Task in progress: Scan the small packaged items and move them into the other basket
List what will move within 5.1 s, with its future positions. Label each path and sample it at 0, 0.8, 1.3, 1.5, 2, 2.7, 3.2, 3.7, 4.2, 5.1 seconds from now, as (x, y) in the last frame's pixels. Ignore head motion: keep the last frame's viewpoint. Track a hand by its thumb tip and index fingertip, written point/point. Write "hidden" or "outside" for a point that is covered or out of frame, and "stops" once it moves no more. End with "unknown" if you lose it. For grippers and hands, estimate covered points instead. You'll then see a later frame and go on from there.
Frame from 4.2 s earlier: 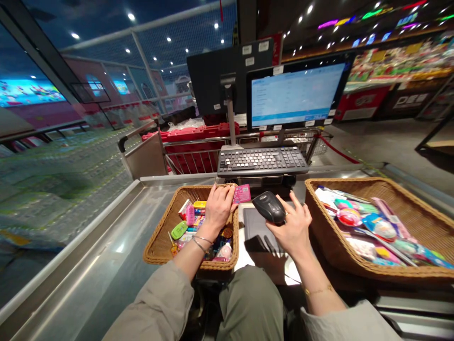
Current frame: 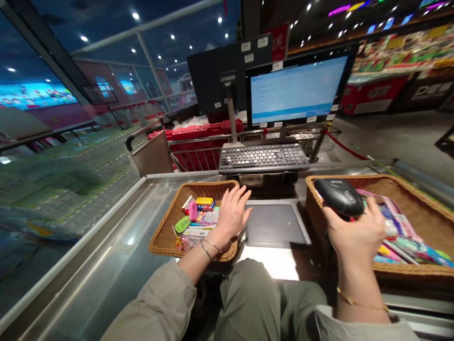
black handheld barcode scanner: (339, 197) (277, 201) (274, 201) (274, 202) (275, 202) (277, 202) (277, 201) (281, 202) (282, 203) (285, 204)
long purple carded package: (205, 218) (205, 218) (205, 218) (205, 218) (215, 215) (216, 210) (211, 197) (223, 189) (240, 187) (249, 185)
left hand: (249, 207)/(252, 192) (211, 214)/(218, 201) (217, 223)/(221, 212) (215, 223)/(220, 214) (221, 223)/(222, 213) (226, 221)/(228, 206) (218, 203)/(221, 189) (231, 197)/(232, 179) (248, 194)/(250, 176) (258, 194)/(260, 175)
right hand: (320, 205)/(329, 202) (273, 211)/(279, 204) (270, 211)/(276, 204) (270, 212)/(276, 206) (271, 212)/(276, 206) (273, 212)/(279, 204) (274, 211)/(279, 203) (279, 212)/(286, 199) (280, 213)/(283, 205) (284, 213)/(286, 203)

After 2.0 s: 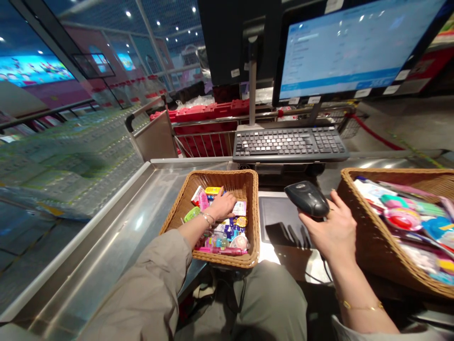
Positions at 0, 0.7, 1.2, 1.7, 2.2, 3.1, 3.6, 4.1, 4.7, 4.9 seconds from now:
black handheld barcode scanner: (307, 199) (310, 199) (311, 198) (318, 200) (319, 202) (324, 203) stops
long purple carded package: (228, 208) (231, 203) (226, 189) (243, 180) (266, 179) (275, 177) stops
left hand: (233, 215)/(234, 204) (239, 214)/(241, 197) (231, 195)/(235, 178) (250, 189)/(252, 168) (271, 187)/(278, 165) (284, 187)/(291, 165) (288, 186)/(294, 164) stops
right hand: (302, 211)/(307, 203) (304, 211)/(310, 201) (308, 211)/(312, 200) (315, 212)/(324, 196) (316, 213)/(320, 203) (322, 214)/(326, 201) (323, 216)/(324, 204) (325, 216)/(327, 203) stops

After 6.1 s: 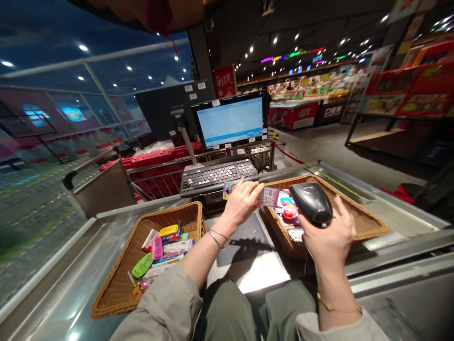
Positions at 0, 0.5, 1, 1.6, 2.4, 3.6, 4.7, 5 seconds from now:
black handheld barcode scanner: (311, 203) (351, 206) (353, 207) (303, 203) (242, 213) (243, 214) (244, 215) (247, 215)
long purple carded package: (251, 193) (276, 197) (311, 200) stops
white packet with red edge: (150, 240) (150, 240) (150, 240) (150, 240) hidden hidden (174, 231) (183, 244)
left hand: (258, 201)/(263, 186) (283, 203)/(295, 192) (284, 204)/(291, 188) (245, 219)/(247, 201) (170, 237)/(174, 223) (155, 237)/(160, 235) (170, 242)/(169, 221) (178, 255)/(179, 236)
right hand: (298, 211)/(314, 204) (334, 212)/(350, 210) (335, 211)/(352, 211) (291, 212)/(305, 203) (237, 223)/(244, 220) (238, 223)/(246, 221) (241, 224)/(246, 222) (243, 224)/(249, 222)

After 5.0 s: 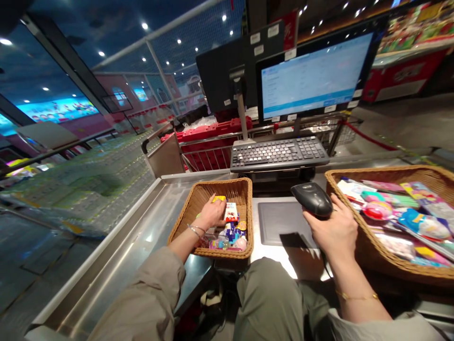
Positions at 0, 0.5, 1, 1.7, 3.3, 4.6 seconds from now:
white packet with red edge: (229, 212) (229, 219) (225, 209) (227, 210) (234, 206) (246, 181)
left hand: (225, 221)/(226, 204) (228, 232)/(222, 227) (225, 208)/(222, 211) (233, 215)/(218, 207) (233, 221)/(232, 199) (241, 192)/(242, 169)

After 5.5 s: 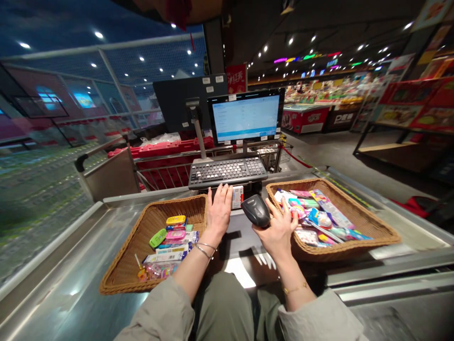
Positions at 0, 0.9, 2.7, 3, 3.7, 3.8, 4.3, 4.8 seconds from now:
black handheld barcode scanner: (256, 210) (255, 211) (350, 211) (316, 208) (255, 204) (256, 208) (260, 209) (262, 209)
white packet with red edge: (233, 197) (234, 197) (313, 231) stops
left hand: (225, 202)/(231, 187) (226, 202)/(232, 186) (289, 226)/(286, 196) (262, 224)/(255, 198) (178, 232)/(177, 213) (173, 239)/(175, 221) (158, 269)/(167, 255) (166, 258)/(169, 252)
right hand: (256, 221)/(258, 216) (257, 222)/(257, 216) (332, 214)/(351, 213) unknown

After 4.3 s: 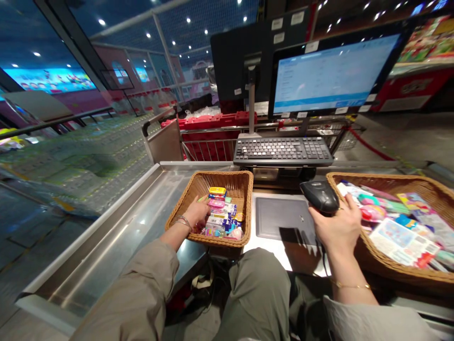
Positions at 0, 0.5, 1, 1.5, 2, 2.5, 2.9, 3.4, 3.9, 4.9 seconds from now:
black handheld barcode scanner: (320, 197) (323, 198) (323, 197) (316, 195) (311, 199) (308, 200) (308, 200) (347, 199) outside (449, 221)
slim white and blue box: (216, 221) (218, 218) (235, 185) (278, 177) (290, 175) (294, 174) (295, 172) (312, 171) (359, 187) (373, 193)
left hand: (202, 225)/(208, 217) (208, 219)/(211, 215) (224, 189)/(225, 185) (259, 181)/(262, 175) (275, 178)/(278, 174) (279, 177)/(282, 173) (280, 176)/(283, 172) (292, 174)/(295, 170) (334, 187)/(340, 184) (326, 193)/(333, 181)
right hand: (311, 206)/(320, 199) (316, 207)/(326, 197) (316, 206)/(326, 194) (314, 206)/(329, 190) (309, 209)/(312, 201) (307, 210)/(311, 202) (307, 210)/(310, 203) (341, 210)/(365, 192) (450, 232)/outside (420, 227)/(441, 225)

